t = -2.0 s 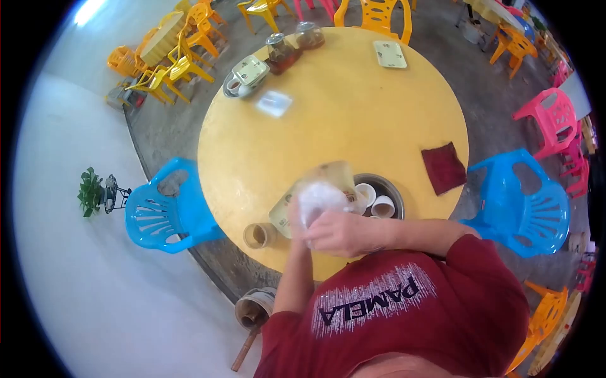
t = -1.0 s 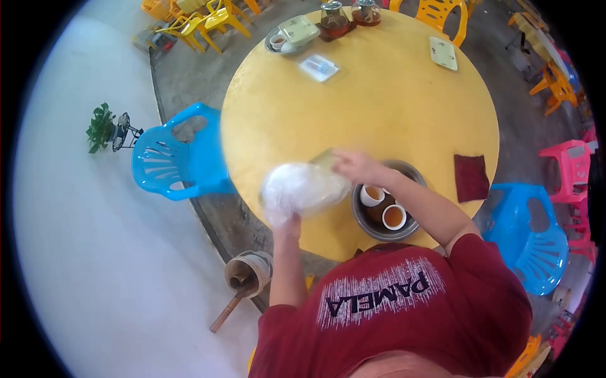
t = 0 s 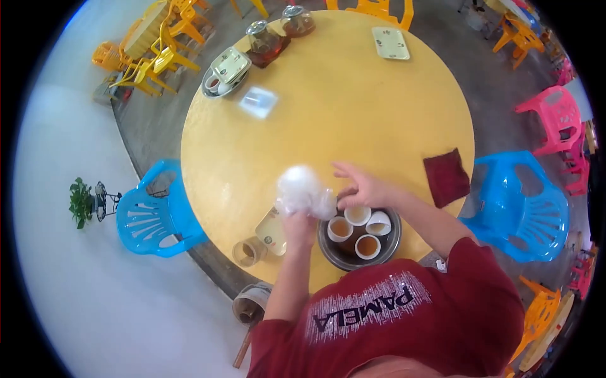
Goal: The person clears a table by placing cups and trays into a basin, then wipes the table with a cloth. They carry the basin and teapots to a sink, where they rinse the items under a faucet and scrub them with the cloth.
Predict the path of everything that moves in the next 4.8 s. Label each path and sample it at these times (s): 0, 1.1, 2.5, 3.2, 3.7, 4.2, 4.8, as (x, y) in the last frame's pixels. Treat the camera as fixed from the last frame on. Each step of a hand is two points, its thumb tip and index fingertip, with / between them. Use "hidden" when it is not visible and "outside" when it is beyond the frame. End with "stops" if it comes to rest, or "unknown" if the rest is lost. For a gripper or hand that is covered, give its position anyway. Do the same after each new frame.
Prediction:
clear plastic bag: (303, 193) (321, 241) (326, 232) (320, 226) (339, 238) (348, 259) (324, 243)
left hand: (304, 197)/(303, 191) (317, 243)/(299, 217) (311, 215)/(303, 205) (303, 231)/(296, 223) (327, 237)/(329, 230) (344, 255)/(335, 248) (313, 235)/(302, 233)
right hand: (339, 199)/(334, 163) (334, 230)/(330, 220) (350, 260)/(347, 256) (342, 246)/(338, 242) (335, 244)/(332, 238) (342, 247)/(342, 245) (330, 275)/(326, 263)

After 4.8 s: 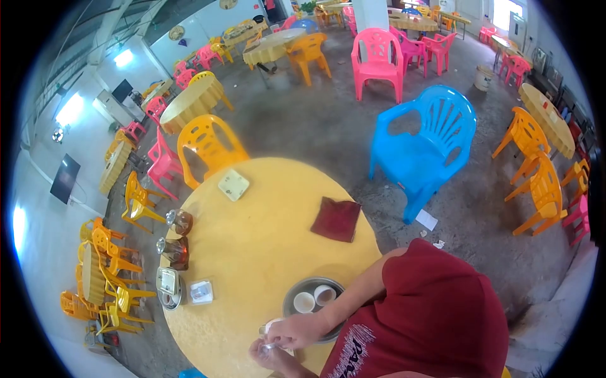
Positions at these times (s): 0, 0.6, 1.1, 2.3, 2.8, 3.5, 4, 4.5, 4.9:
clear plastic bag: (270, 335) (276, 327) (272, 317) (277, 322) (407, 71) hidden hidden hidden hidden
dark red cloth: (336, 219) (336, 219) (336, 219) (336, 219) (336, 219) (336, 219) (338, 232) (324, 266) (324, 266)
left hand: (267, 337)/(261, 341) (282, 332)/(281, 329) (274, 330)/(275, 324) (286, 328)/(276, 321) (262, 338)/(247, 333) (276, 354)/(263, 350) (297, 362)/(290, 359) (308, 353)/(305, 350) (320, 343)/(318, 339)
right hand: (283, 347)/(273, 343) (280, 326)/(276, 321) (281, 330)/(278, 329) (280, 321)/(279, 318) (423, 112)/(423, 114) (334, 239)/(327, 223) (333, 219)/(338, 216) (324, 301)/(315, 298) (328, 326)/(328, 322)

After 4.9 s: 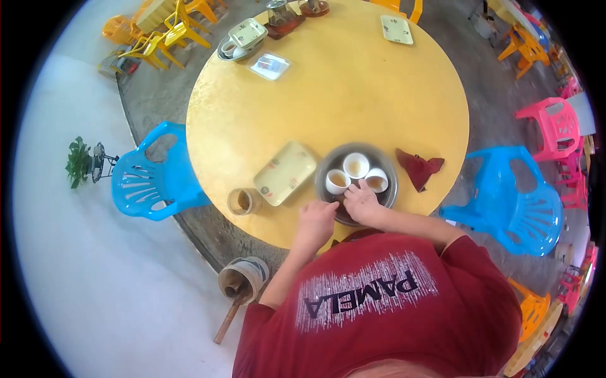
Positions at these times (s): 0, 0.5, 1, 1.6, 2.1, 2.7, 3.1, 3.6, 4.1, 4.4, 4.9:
dark red cloth: (419, 167) (419, 167) (417, 156) (407, 163) (407, 163) (407, 164) (416, 160) (326, 189) (258, 247) (209, 260) (220, 180)
white teacup: (358, 198) (373, 198) stops
cream patterned tray: (285, 173) (285, 173) (285, 173) (287, 173) (299, 166) (362, 178) (356, 178) stops
translucent brownish cup: (243, 201) (243, 201) (243, 201) (243, 201) (243, 201) (243, 201) (243, 201) (243, 201) (243, 201) (239, 199) (328, 205)
left hand: (333, 214)/(335, 208) (346, 205)/(343, 204) (339, 206)/(339, 198) (277, 195)/(274, 196) (281, 192)/(278, 191) (355, 211)/(352, 211) (330, 206)/(334, 210) (327, 196)/(318, 176) (246, 248)/(237, 249) (193, 260)/(196, 248) (235, 181)/(233, 175)
right hand: (349, 207)/(352, 204) (375, 187)/(368, 179) (421, 157)/(430, 147) (388, 177)/(389, 188) (390, 175)/(388, 192) (407, 166)/(411, 161) (419, 159)/(422, 153) (345, 188)/(351, 184) (266, 222)/(260, 195) (238, 212)/(234, 184) (316, 223)/(331, 185)

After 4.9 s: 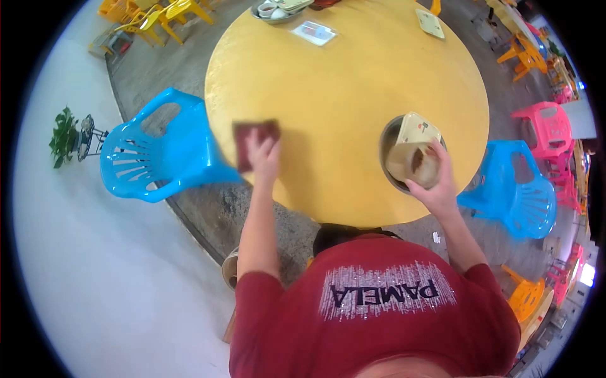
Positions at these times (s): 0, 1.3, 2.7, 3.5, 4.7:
dark red cloth: (256, 144) (311, 101) (406, 89) (343, 115) (469, 126)
metal basin of cups: (412, 154) (412, 154) (412, 154) (415, 154) (419, 112)
translucent brownish cup: (418, 164) (374, 113) (299, 65) stops
left hand: (280, 143)/(276, 137) (321, 114)/(324, 99) (408, 105)/(415, 97) (362, 124)/(359, 106) (482, 141)/(482, 127)
right hand: (411, 182)/(434, 142) (369, 122)/(385, 84) (480, 211)/(485, 206) (442, 157)/(433, 163) (511, 150)/(502, 145)

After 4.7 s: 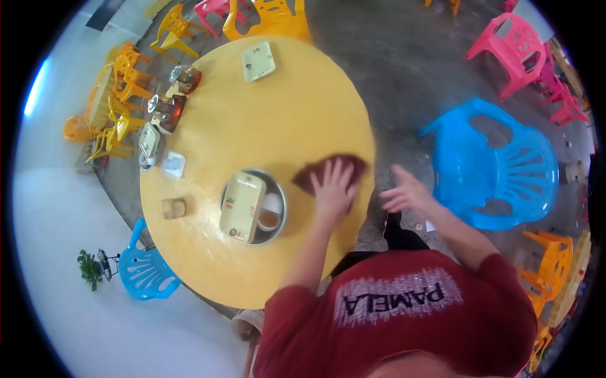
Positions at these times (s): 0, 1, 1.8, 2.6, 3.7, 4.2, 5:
dark red cloth: (330, 176) (366, 81) (307, 97) (211, 189) (242, 85) (214, 58) (249, 53)
cream patterned tray: (258, 61) (258, 61) (235, 140) (239, 231) stops
orange plastic chair: (268, 19) (268, 19) (268, 19) (268, 19) (257, 5) (217, 8) (176, 7)
left hand: (351, 188)/(346, 168) (366, 75)/(368, 75) (325, 82)/(313, 84) (201, 171)/(197, 185) (246, 75)/(239, 86) (224, 49)/(215, 54) (251, 42)/(244, 53)
right hand: (400, 180)/(394, 171) (329, 35)/(331, 43) (233, 113)/(240, 116) (249, 36)/(251, 40) (293, 3)/(297, 12) (237, 14)/(239, 16) (186, 63)/(192, 57)

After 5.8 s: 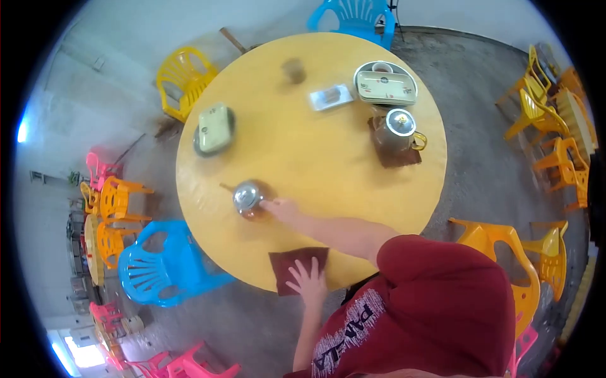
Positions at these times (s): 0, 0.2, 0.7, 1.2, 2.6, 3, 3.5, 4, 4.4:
dark red cloth: (298, 268) (327, 251) (307, 172) (351, 222) (369, 193) (349, 254) (385, 244) (419, 183) (404, 83)
glass teapot with yellow handle: (396, 131) (396, 131) (396, 133) (354, 140) (277, 158) stops
metal basin with tray and cups: (385, 85) (385, 85) (385, 85) (385, 85) (385, 86) (388, 107) (336, 196) stops
left hand: (324, 272)/(314, 258) (349, 261)/(346, 245) (328, 168)/(314, 158) (379, 227)/(365, 213) (390, 197)/(379, 183) (366, 248)/(351, 242) (404, 246)/(395, 234) (437, 193)/(432, 179) (422, 87)/(411, 78)
right hand: (264, 205)/(269, 211) (281, 216)/(284, 208) (422, 138)/(423, 142) (365, 144)/(371, 156) (409, 90)/(404, 91) (416, 106)/(409, 107) (368, 186)/(361, 188) (413, 96)/(409, 96) (457, 69)/(455, 70)

